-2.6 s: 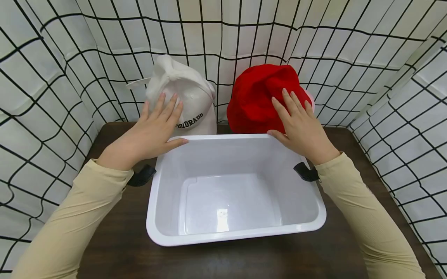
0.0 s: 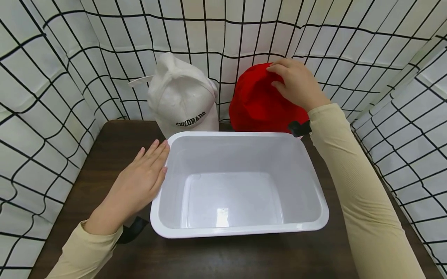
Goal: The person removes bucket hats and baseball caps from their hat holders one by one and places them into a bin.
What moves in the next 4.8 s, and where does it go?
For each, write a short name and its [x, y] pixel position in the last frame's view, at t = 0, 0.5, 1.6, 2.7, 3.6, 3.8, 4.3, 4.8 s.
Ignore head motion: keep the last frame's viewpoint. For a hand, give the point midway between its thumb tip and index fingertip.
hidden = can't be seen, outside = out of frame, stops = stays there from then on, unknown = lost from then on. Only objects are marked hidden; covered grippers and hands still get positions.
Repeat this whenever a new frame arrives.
right hand: [261, 76] [258, 76] [256, 79] [264, 72] [272, 71] [268, 81] [264, 94] [265, 98]

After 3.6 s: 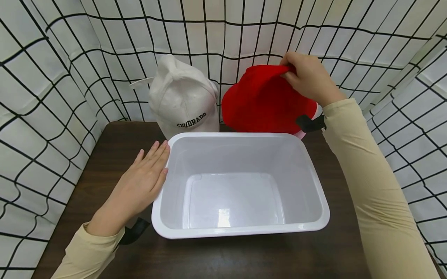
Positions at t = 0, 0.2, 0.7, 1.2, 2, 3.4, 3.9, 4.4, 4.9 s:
red bucket hat: [267, 101] [267, 104] [267, 105] [266, 107] [259, 109] [258, 122] [257, 127] [255, 133] [249, 143]
right hand: [272, 71] [268, 82] [264, 94] [265, 98] [257, 121] [249, 156] [248, 164] [245, 174] [234, 184]

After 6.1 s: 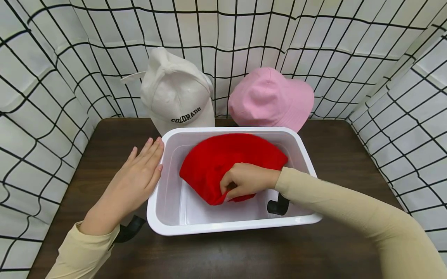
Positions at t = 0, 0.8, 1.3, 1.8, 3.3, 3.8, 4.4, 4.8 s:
red bucket hat: [229, 161] [227, 185] [224, 186] [228, 192] stops
right hand: [217, 199] [224, 215] [224, 216] [219, 207] [236, 152] [250, 137] [260, 127] [264, 113]

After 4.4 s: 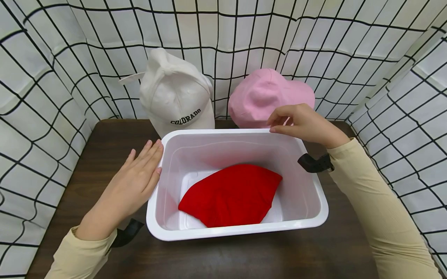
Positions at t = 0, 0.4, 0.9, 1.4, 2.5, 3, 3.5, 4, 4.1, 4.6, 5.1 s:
right hand: [261, 129] [265, 115] [269, 103] [272, 95] [267, 88] [268, 87] [269, 87] [270, 87] [270, 86] [273, 82] [280, 72]

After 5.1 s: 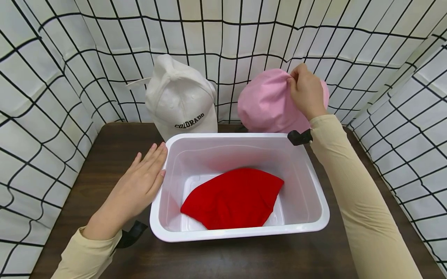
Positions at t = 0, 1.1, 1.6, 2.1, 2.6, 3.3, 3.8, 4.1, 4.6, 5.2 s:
pink bucket hat: [277, 102] [280, 101] [280, 97] [274, 94] [274, 91] [264, 102] [264, 105] [267, 107] stops
right hand: [282, 77] [277, 77] [277, 67] [273, 63] [281, 59] [264, 80] [262, 96] [265, 100] [257, 115] [263, 128]

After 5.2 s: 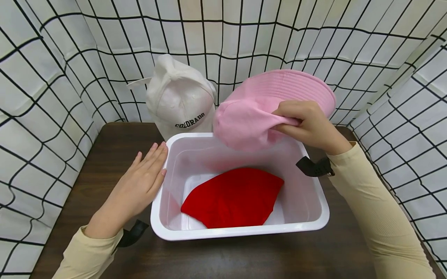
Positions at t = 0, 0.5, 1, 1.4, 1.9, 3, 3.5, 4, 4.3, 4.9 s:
pink bucket hat: [270, 108] [267, 109] [265, 124] [263, 130] [259, 136] [245, 162] [239, 178] [236, 184] stops
right hand: [263, 127] [268, 133] [269, 154] [258, 161] [252, 167] [252, 194] [242, 192] [237, 201] [237, 204] [236, 206]

